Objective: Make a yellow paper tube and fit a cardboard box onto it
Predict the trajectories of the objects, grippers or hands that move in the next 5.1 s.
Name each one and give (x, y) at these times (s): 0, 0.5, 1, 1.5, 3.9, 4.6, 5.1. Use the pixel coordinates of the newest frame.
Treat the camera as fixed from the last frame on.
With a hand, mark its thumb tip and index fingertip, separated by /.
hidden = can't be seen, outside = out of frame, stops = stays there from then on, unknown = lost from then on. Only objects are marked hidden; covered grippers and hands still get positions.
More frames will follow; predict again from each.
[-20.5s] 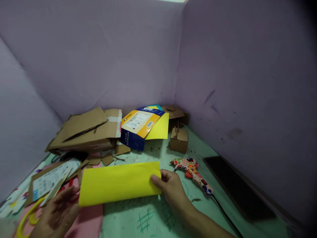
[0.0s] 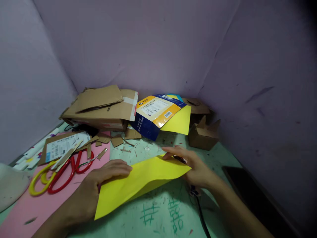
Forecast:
yellow paper tube with cardboard core: (141, 182) (141, 194) (141, 195) (143, 194) (142, 168) (134, 160) (141, 155)
left hand: (122, 200)/(131, 174) (121, 213)/(129, 190) (119, 216)/(128, 190) (118, 213)/(128, 188) unknown
right hand: (173, 172)/(165, 149) (159, 181)/(147, 165) (157, 185)/(147, 173) (143, 188)/(136, 175) (148, 201)/(142, 152) (127, 194)/(140, 149) (136, 190)/(136, 156)

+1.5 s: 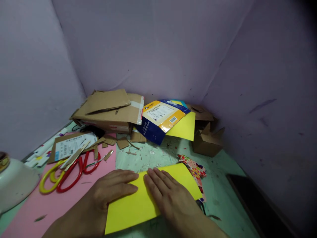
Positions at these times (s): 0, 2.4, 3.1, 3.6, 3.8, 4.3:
yellow paper tube with cardboard core: (150, 197) (152, 171) (143, 163) (150, 158) (151, 160) (144, 167)
right hand: (150, 191)/(143, 177) (160, 203)/(151, 155) (138, 195)/(148, 152) (144, 192)/(145, 158) (143, 193)/(142, 162) (156, 234)/(143, 160)

